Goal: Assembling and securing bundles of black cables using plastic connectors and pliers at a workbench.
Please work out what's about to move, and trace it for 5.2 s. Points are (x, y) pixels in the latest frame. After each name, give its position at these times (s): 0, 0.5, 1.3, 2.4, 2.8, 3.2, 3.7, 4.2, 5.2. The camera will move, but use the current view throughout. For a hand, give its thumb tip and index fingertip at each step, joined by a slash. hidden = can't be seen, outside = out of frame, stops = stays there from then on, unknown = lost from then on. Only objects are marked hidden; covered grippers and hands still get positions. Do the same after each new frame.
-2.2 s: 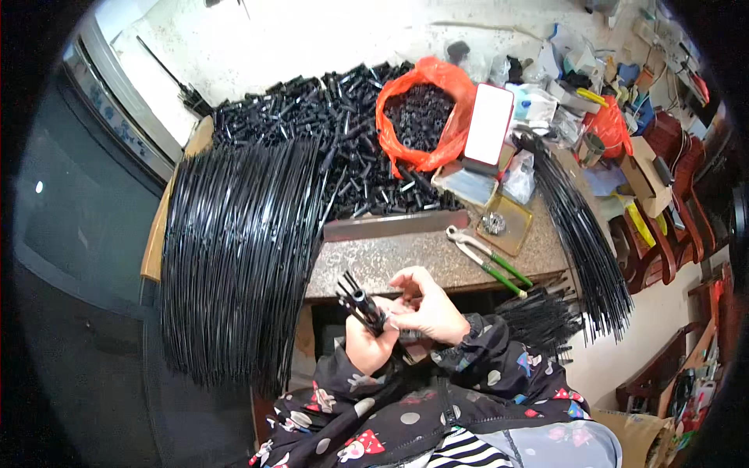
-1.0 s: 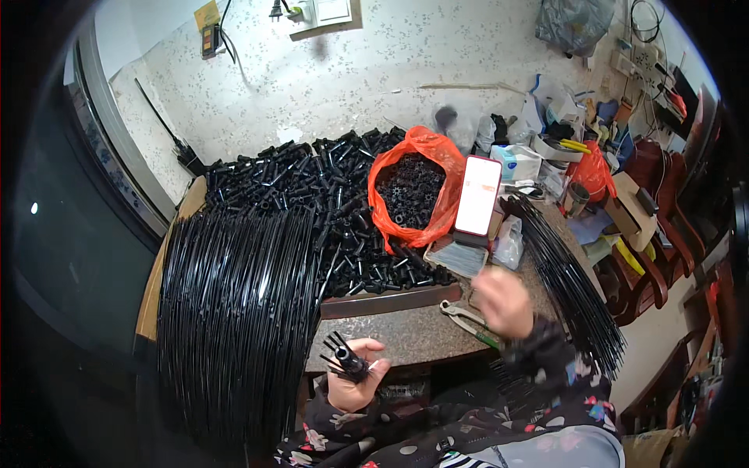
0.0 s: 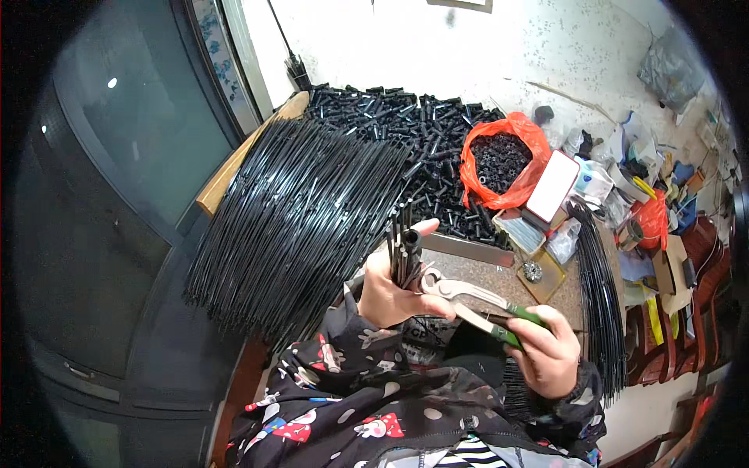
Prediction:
bundle of black ribs with tube connector: (405, 255) (401, 258) (417, 258) (391, 255) (398, 256) (391, 254) (390, 250) (405, 244) (424, 251)
green-handled pliers: (477, 307) (470, 301) (444, 347) (443, 315) (457, 312) (486, 294) (467, 287) (450, 332) (454, 340)
left hand: (449, 325)/(424, 224) (452, 316)/(436, 236) (449, 330)/(449, 257) (446, 294)/(439, 258) (430, 285)/(419, 251) (422, 293)/(413, 263) (409, 285)/(410, 256) (415, 272)/(425, 257) (445, 328)/(439, 260)
right hand: (513, 355)/(512, 339) (498, 335)/(502, 298) (462, 387)/(455, 369) (455, 343)/(456, 329) (470, 353)/(469, 330) (497, 357)/(498, 335) (525, 321)/(518, 308) (473, 363)/(458, 365) (457, 381)/(452, 376)

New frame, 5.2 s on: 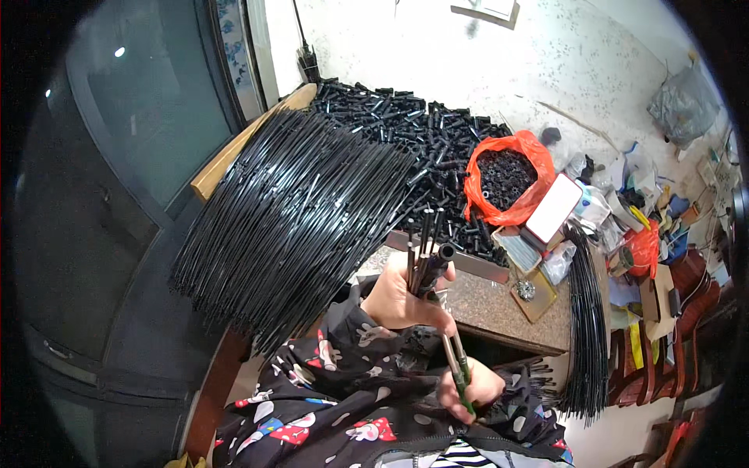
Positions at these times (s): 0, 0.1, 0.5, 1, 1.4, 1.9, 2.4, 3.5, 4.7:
bundle of black ribs with tube connector: (428, 266) (419, 265) (422, 266) (422, 275) (389, 269) (413, 283) (417, 296) (453, 317) (383, 262)
green-handled pliers: (455, 357) (451, 345) (446, 344) (449, 338) (523, 278) (516, 267) (509, 275) (554, 266) (479, 320)
left hand: (445, 344)/(443, 275) (448, 337)/(439, 273) (455, 328)/(443, 279) (460, 308)/(440, 287) (437, 296)/(430, 258) (452, 317)/(449, 273) (454, 325)/(447, 293) (478, 344)/(479, 307) (431, 317)/(426, 242)
right hand: (448, 394)/(443, 389) (453, 384)/(448, 356) (444, 382)/(430, 365) (443, 379)/(434, 371) (496, 317)/(497, 313) (525, 297)/(524, 286) (520, 301)/(519, 283) (517, 290)/(526, 285) (472, 363)/(463, 350)

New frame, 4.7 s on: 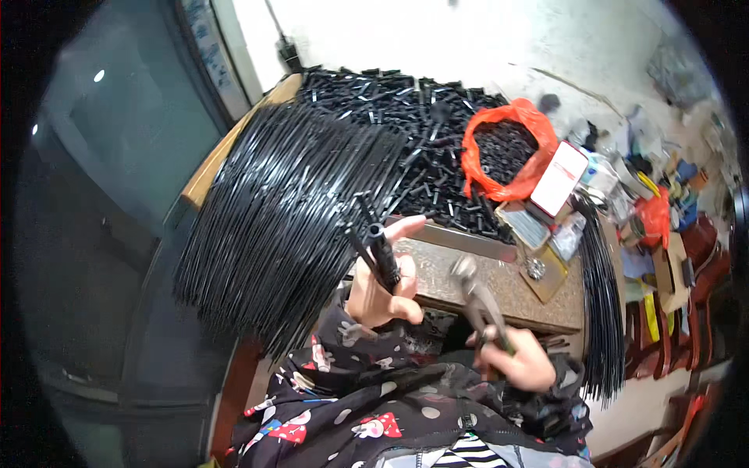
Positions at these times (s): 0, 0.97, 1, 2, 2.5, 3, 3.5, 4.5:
bundle of black ribs with tube connector: (382, 253) (380, 267) (379, 265) (415, 274) (374, 278) (371, 269) (374, 261) (368, 260)
green-handled pliers: (483, 309) (454, 322) (453, 321) (465, 324) (497, 285) (506, 291) stops
left hand: (433, 307)/(427, 228) (446, 299)/(432, 264) (445, 299)/(431, 264) (460, 298)/(448, 278) (420, 294)/(403, 290) (416, 287)/(404, 283) (414, 278)/(400, 274) (408, 275)/(395, 273)
right hand: (482, 351)/(473, 337) (466, 364)/(459, 315) (466, 362)/(460, 313) (476, 352)/(470, 314) (498, 310)/(514, 293) (545, 241)/(549, 220) (544, 234)/(549, 218) (544, 211)/(548, 193)

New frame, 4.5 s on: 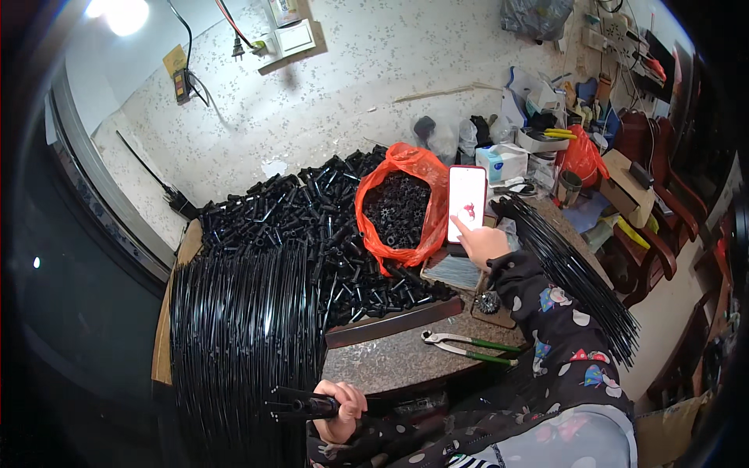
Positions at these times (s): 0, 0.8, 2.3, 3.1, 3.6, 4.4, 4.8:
bundle of black ribs with tube connector: (311, 407) (314, 399) (463, 381) (440, 463) (429, 457) (417, 429) (417, 429)
left hand: (352, 405)/(343, 403) (352, 396)/(345, 396) (427, 397)/(437, 407) (383, 404)/(378, 400) (388, 446)/(394, 434) (409, 407)/(406, 398) (411, 409)/(404, 378)
right hand: (465, 240)/(461, 219) (489, 185)/(479, 183) (516, 375)/(507, 361) outside/(502, 437) outside (426, 413)/(415, 389) (416, 394)/(409, 385)

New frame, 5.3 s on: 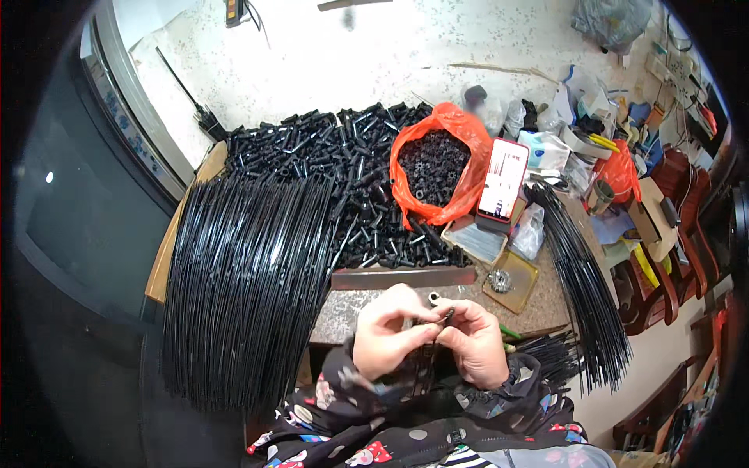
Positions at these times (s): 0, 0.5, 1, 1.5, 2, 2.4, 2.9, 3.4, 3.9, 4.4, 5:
bundle of black ribs with tube connector: (426, 360) (452, 307) (437, 330) (392, 393) (391, 398) (408, 376) (425, 366) (412, 399) (402, 416) (325, 402) (344, 364)
green-handled pliers: (468, 314) (468, 314) (468, 314) (468, 314) (468, 314) (468, 314) (468, 314) (468, 314) (468, 314) (468, 314) (443, 354)
black plastic ring connector: hidden hidden (434, 244) (403, 349) (404, 356) (425, 337) (430, 336) (416, 360) (394, 387) (319, 391) (341, 345)
left hand: (425, 328)/(425, 315) (418, 197)/(420, 192) (423, 244)/(429, 228) (384, 349)/(395, 337) (387, 362)/(399, 351) (409, 351)/(407, 335) (420, 353)/(413, 344) (422, 375)/(414, 350) (383, 398)/(407, 377) (318, 405)/(350, 385) (324, 338)/(377, 313)
right hand: (436, 324)/(433, 313) (472, 270)/(465, 265) (455, 295)/(444, 291) (420, 354)/(423, 349) (416, 364)/(421, 353) (432, 353)/(418, 335) (436, 347)/(435, 323) (427, 370)/(428, 355) (418, 402)/(425, 377) (457, 372)/(461, 363) (461, 404)/(462, 388)

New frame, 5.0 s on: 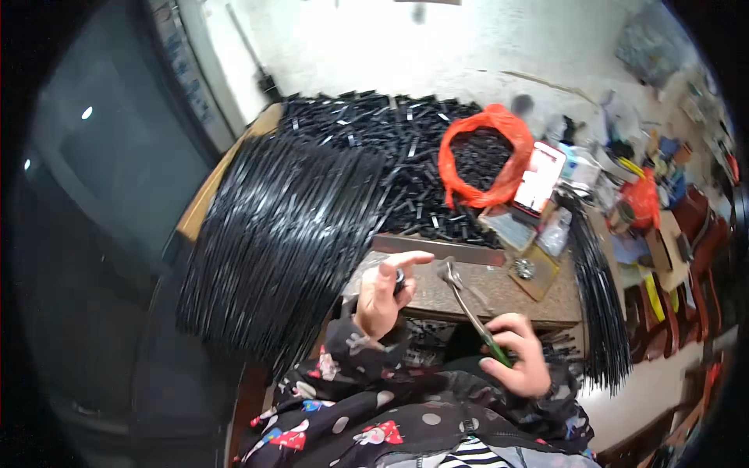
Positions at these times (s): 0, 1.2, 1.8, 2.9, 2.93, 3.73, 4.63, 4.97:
bundle of black ribs with tube connector: (396, 297) (409, 309) (410, 315) (407, 309) (405, 308) (423, 311) (462, 351) (463, 349)
green-handled pliers: (475, 316) (449, 354) (463, 360) (446, 345) (443, 344) (497, 259) (539, 267) (546, 272)
black plastic ring connector: (397, 278) (407, 293) (411, 297) (402, 294) (398, 293) (421, 302) (460, 316) (460, 315)
left hand: (388, 265)/(431, 258) (430, 293)/(438, 281) (457, 335)/(441, 285) (444, 300)/(435, 288) (440, 298)/(432, 285) (459, 322)/(453, 284) (492, 331)/(487, 284) (492, 332)/(481, 279)
right hand: (486, 363)/(488, 347) (456, 396)/(448, 387) (472, 399)/(457, 387) (440, 376)/(431, 365) (438, 373)/(431, 362) (524, 277)/(520, 266) (480, 319)/(491, 305) (477, 321)/(488, 306)

